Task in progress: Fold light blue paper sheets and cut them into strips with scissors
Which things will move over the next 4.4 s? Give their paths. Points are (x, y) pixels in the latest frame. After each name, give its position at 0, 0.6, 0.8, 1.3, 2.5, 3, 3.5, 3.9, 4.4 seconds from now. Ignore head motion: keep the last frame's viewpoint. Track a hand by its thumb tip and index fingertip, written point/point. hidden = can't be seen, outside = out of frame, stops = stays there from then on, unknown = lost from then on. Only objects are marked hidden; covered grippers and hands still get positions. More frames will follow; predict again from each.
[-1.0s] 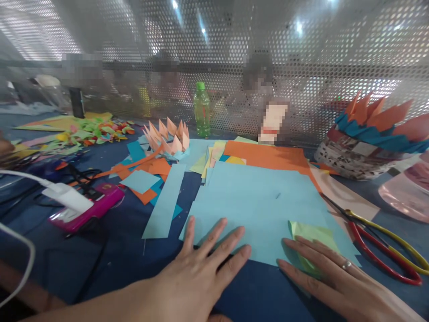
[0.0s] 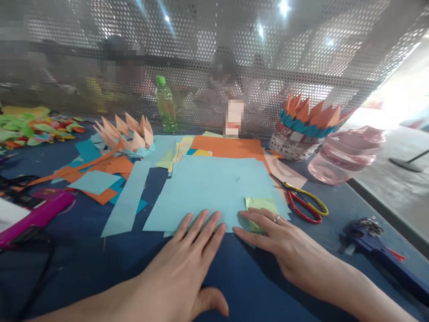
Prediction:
left hand: (230, 305)/(227, 231) (193, 289)/(200, 228) (169, 277)/(171, 219) (246, 297)/(233, 230) (284, 300)/(262, 230) (218, 259)/(211, 214) (195, 210)/(188, 199) (195, 220)/(195, 193) (188, 210)/(189, 195)
right hand: (284, 247)/(235, 230) (280, 244)/(240, 232) (280, 243)/(241, 233) (279, 244)/(242, 235) (287, 240)/(262, 237) (295, 239)/(264, 236) (282, 219)/(256, 211) (272, 210)/(265, 191) (272, 210)/(263, 193)

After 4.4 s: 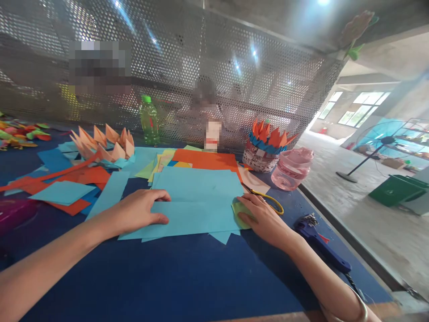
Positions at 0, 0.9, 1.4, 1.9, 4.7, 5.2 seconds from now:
large folded light blue paper sheet: (192, 213) (181, 202) (190, 196) (200, 189) hidden (191, 224)
left hand: (168, 217)/(170, 203) (154, 188)/(149, 177) unknown
right hand: (241, 212)/(235, 199) (241, 213)/(235, 201) (243, 196)/(246, 176) (249, 192)/(244, 191) (237, 208)/(215, 199) (276, 177)/(239, 180)

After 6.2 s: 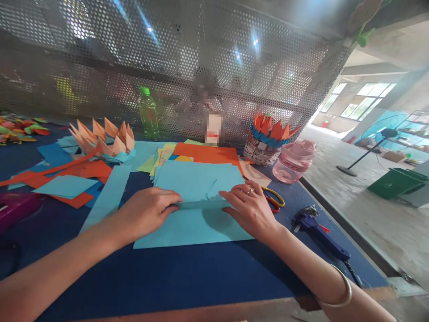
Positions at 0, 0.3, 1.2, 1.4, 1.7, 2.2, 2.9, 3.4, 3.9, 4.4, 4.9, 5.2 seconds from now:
left hand: (176, 203)/(181, 209) (168, 220)/(200, 209) (180, 229)/(205, 218) (180, 230)/(204, 218) (174, 234)/(202, 218) (175, 231)/(205, 212) (192, 216)/(191, 207) (188, 214)/(181, 218) (185, 213)/(188, 208) (187, 216)/(188, 213) (189, 217)/(187, 203) (187, 219)/(184, 210)
right hand: (226, 205)/(221, 195) (228, 215)/(221, 213) (231, 223)/(222, 223) (231, 227)/(222, 224) (229, 227)/(222, 225) (232, 222)/(221, 219) (228, 222)/(220, 220) (225, 219)/(220, 205) (230, 213)/(228, 216) (231, 215)/(229, 218) (226, 221)/(225, 210) (224, 224)/(228, 214)

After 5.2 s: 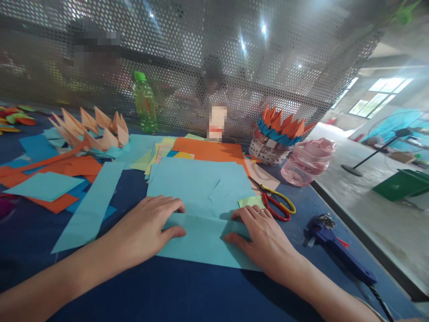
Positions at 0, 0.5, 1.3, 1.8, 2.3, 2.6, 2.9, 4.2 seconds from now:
large folded light blue paper sheet: (202, 239) (204, 241) (206, 245) (208, 250) (210, 266) (215, 267) (220, 255) (223, 256)
left hand: (185, 228)/(182, 217) (185, 227)/(190, 210) (191, 222)/(182, 233) (194, 231)/(193, 231) (200, 242)/(191, 252) (197, 243)/(192, 246) (191, 230)/(186, 228) (179, 233)/(165, 241)
right hand: (228, 234)/(233, 222) (229, 237)/(231, 222) (231, 232)/(231, 231) (234, 227)/(235, 237) (217, 241)/(217, 245) (221, 237)/(223, 248) (226, 230)/(229, 239) (230, 227)/(233, 238)

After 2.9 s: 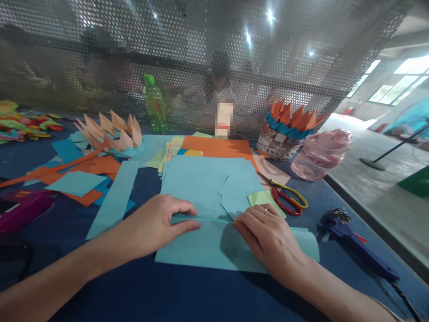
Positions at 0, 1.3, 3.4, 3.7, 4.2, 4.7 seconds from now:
large folded light blue paper sheet: (231, 244) (234, 246) (201, 256) (195, 247) (193, 238) (190, 258)
left hand: (203, 221)/(198, 220) (191, 223)/(180, 231) unknown
right hand: (236, 222)/(239, 231) (240, 219)/(243, 229) (235, 222)/(239, 228) (240, 215)/(242, 222) (245, 211)/(247, 216) (234, 226)/(235, 229)

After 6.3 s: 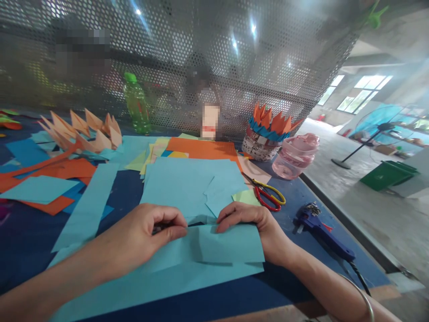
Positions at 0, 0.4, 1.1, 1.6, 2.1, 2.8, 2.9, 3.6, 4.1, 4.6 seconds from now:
large folded light blue paper sheet: (173, 262) (170, 268) (165, 280) (161, 273) (163, 291) (163, 280) (161, 277) (157, 255) (158, 262) (155, 258)
left hand: (189, 228)/(183, 242) (189, 235)/(181, 247) (195, 240)/(190, 252) (195, 234)/(184, 253) (199, 246)/(190, 264) (196, 241)/(185, 258) (195, 237)/(183, 255) (187, 223)/(179, 236) (191, 226)/(181, 240) (188, 225)/(179, 241)
right hand: (222, 243)/(216, 234) (222, 251)/(218, 242) (218, 260)/(212, 253) (244, 203)/(223, 209) (206, 250)/(207, 250) (216, 238)/(218, 244) (220, 232)/(221, 240) (240, 203)/(241, 212) (226, 218)/(222, 219) (236, 202)/(234, 210)

